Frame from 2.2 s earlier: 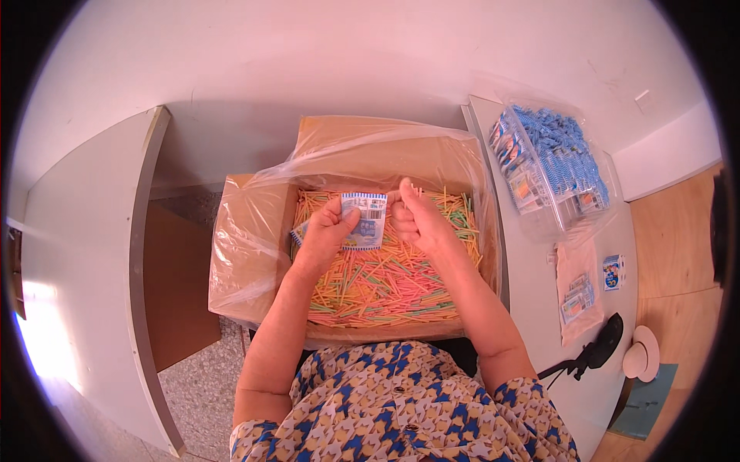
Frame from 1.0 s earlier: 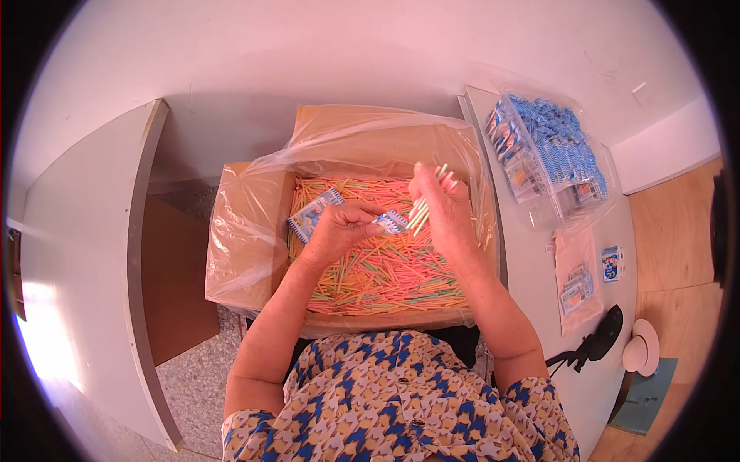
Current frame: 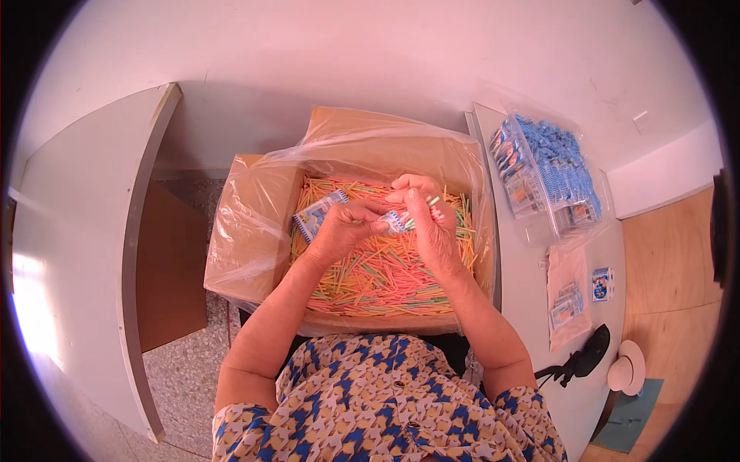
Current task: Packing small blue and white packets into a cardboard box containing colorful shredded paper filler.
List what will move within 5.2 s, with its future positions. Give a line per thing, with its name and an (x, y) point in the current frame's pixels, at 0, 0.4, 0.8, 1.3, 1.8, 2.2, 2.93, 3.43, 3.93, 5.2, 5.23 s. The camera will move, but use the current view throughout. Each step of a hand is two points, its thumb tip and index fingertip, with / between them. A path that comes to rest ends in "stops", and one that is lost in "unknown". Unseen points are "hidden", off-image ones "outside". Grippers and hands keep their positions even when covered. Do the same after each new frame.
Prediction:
bunch of colorful thin sticks: (422, 211) (423, 204) (422, 199) (418, 206) (437, 200) (447, 199) (431, 202) (450, 198) (436, 291) (443, 222) (442, 221)
left hand: (383, 227)/(389, 221) (386, 219)/(391, 218) (384, 221)/(386, 224) (383, 222)/(390, 211) (382, 216)/(390, 214) (377, 217)/(379, 221) (382, 228)/(386, 221) (380, 216)/(386, 217) (378, 211)/(386, 212) (385, 238)/(389, 231) (385, 237)/(388, 232)
right hand: (414, 190)/(397, 193) (418, 181)/(394, 193) (420, 173)/(398, 187) (421, 177)/(392, 183) (446, 165)/(419, 176) (457, 166)/(435, 178) (444, 166)/(409, 179) (470, 165)/(445, 178) (430, 258)/(430, 282) (424, 203)/(426, 220) (423, 203)/(426, 220)

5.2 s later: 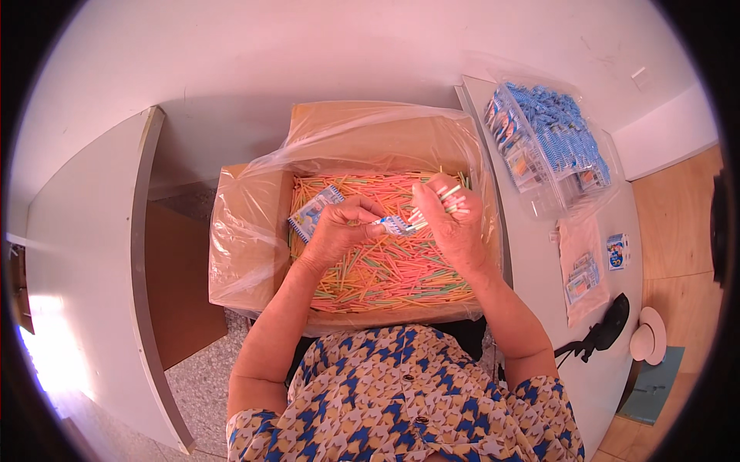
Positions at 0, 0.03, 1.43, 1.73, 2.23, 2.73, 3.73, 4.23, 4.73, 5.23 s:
blue and white packet: (392, 225) (392, 225) (391, 209) (385, 207) (382, 214) (393, 225) (373, 206) (390, 221) (396, 225) (398, 225)
bunch of colorful thin sticks: (435, 209) (434, 209) (410, 198) (443, 190) (424, 216) (428, 220) (435, 233) (452, 224) (418, 213) (415, 211)
left hand: (381, 230)/(384, 223) (381, 229)/(384, 223) (376, 216)/(378, 217) (374, 213)/(376, 214) (373, 215)/(379, 215) (379, 216)/(383, 222) (358, 193)/(373, 189) (372, 220)/(375, 220) (378, 225)/(383, 217) (380, 226)/(385, 217)
right hand: (412, 192)/(417, 210) (412, 192)/(417, 210) (408, 176)/(390, 184) (443, 164)/(422, 170) (399, 209)/(404, 199) (406, 224)/(413, 225) (441, 200)/(435, 226) (460, 185)/(444, 218) (419, 180)/(395, 198) (416, 180)/(395, 192)

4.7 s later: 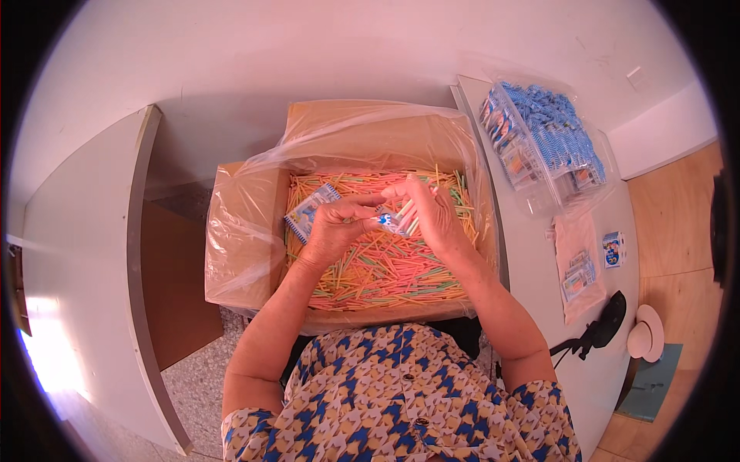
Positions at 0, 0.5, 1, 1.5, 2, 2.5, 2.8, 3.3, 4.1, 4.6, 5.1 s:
blue and white packet: (392, 223) (394, 222) (393, 218) (385, 216) (389, 215) (379, 194) (372, 190) (372, 191) (395, 228) (415, 230) (549, 271)
left hand: (375, 223)/(379, 214) (376, 224)/(381, 215) (379, 223)/(382, 216) (377, 220)/(381, 216) (376, 217)/(380, 213) (362, 203)/(370, 206) (357, 195)/(365, 198) (356, 197)/(365, 200) (376, 224)/(382, 221) (395, 224)/(405, 224) (430, 247)/(436, 242)
right hand: (415, 176)/(391, 195) (413, 177)/(391, 189) (411, 183)/(392, 179) (393, 202)/(384, 179) (418, 156)/(388, 148) (401, 200)/(393, 186) (391, 235)/(394, 231) (405, 222)/(408, 219) (416, 222)/(429, 227) (432, 232)/(438, 201) (555, 266)/(559, 256)

